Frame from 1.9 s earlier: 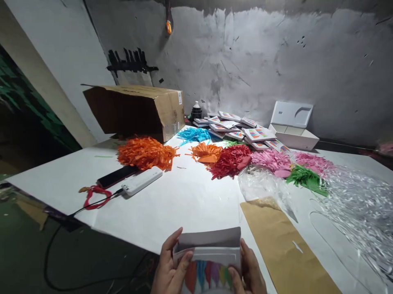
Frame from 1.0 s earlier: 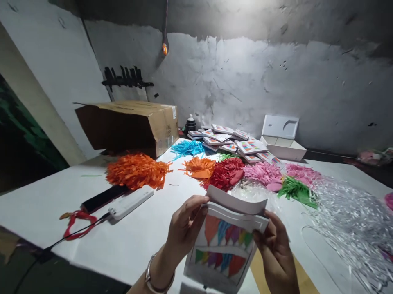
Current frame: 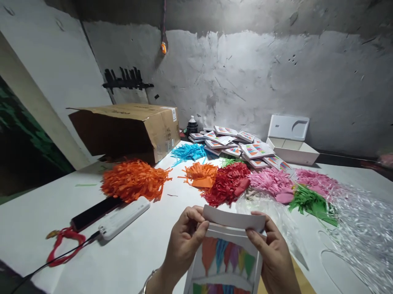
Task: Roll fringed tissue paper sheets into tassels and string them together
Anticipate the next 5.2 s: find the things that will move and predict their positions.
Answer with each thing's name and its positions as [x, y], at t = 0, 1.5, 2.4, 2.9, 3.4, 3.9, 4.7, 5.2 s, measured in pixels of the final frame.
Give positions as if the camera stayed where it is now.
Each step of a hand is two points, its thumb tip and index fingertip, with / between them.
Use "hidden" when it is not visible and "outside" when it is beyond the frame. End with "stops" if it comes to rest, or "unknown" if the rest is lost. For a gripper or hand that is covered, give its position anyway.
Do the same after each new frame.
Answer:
white tassel package with colorful print: [225, 265] [221, 274] [225, 272] [228, 277] [220, 284] outside outside outside
left hand: [207, 220]/[202, 226] [215, 231]/[216, 231] [225, 239]/[219, 206] [224, 257]/[221, 213] [226, 250]/[221, 212] [239, 267]/[240, 264] [241, 273]/[249, 279] [243, 278]/[251, 287]
right hand: [249, 229]/[253, 215] [254, 247]/[239, 229] [240, 258]/[220, 244] [244, 266]/[225, 255] unknown

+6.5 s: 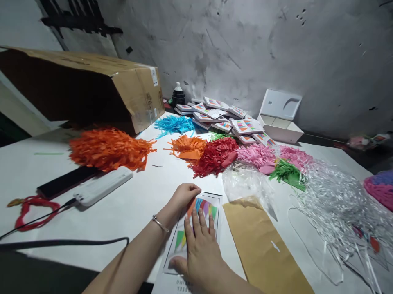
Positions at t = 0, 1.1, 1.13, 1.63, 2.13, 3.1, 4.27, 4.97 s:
white tassel package with colorful print: [192, 241] [195, 207] [194, 208] [186, 210] [186, 210] [186, 210] [196, 215] [205, 256]
left hand: [204, 188]/[202, 192] [214, 159]/[211, 160] [215, 160]/[213, 160] [229, 191]/[230, 195] [255, 219]/[251, 222] unknown
right hand: [166, 264]/[185, 217] [213, 256]/[212, 231] [220, 257]/[219, 233] [252, 262]/[261, 238] [254, 266]/[261, 243] [251, 221]/[247, 224] [215, 196]/[224, 175] [252, 214]/[259, 202]

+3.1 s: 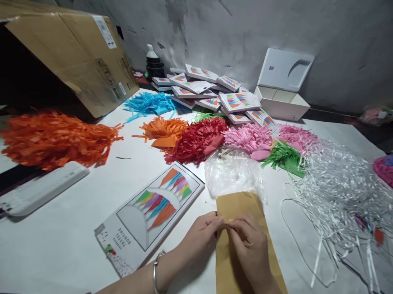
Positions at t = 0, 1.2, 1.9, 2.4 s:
white tassel package with colorful print: [152, 216] [164, 221] hidden hidden
right hand: [232, 225]/[227, 229] [191, 194]/[204, 167] [221, 239]/[232, 221] [174, 293]/outside

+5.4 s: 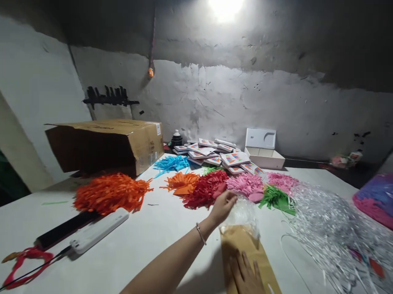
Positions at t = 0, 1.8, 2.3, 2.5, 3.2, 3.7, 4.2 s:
stack of green fringed tissue sheets: [277, 199] [278, 189] [277, 196] [261, 214] [254, 241] [239, 229] [239, 236]

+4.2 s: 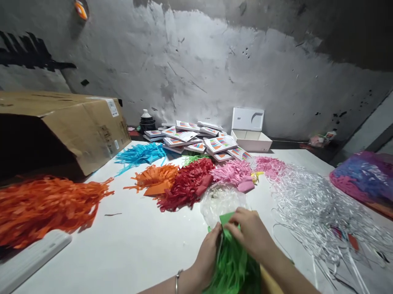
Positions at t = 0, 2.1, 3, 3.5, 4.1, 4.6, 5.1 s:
stack of green fringed tissue sheets: [232, 257] [226, 282] [233, 235] [248, 159] [265, 181] stops
single green fringed tissue sheet: hidden hidden [294, 249] [292, 248] [291, 247] outside outside
right hand: [228, 218]/[229, 223] [253, 251]/[242, 242] [328, 239]/[321, 232] unknown

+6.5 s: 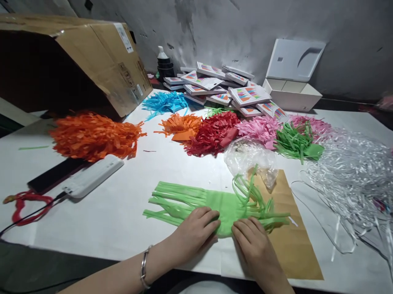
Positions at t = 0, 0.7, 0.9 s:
left hand: [216, 234]/[221, 226] [209, 231]/[219, 232] [206, 223]/[215, 226]
right hand: [238, 235]/[229, 231] [236, 225]/[227, 228] [234, 222]/[229, 228]

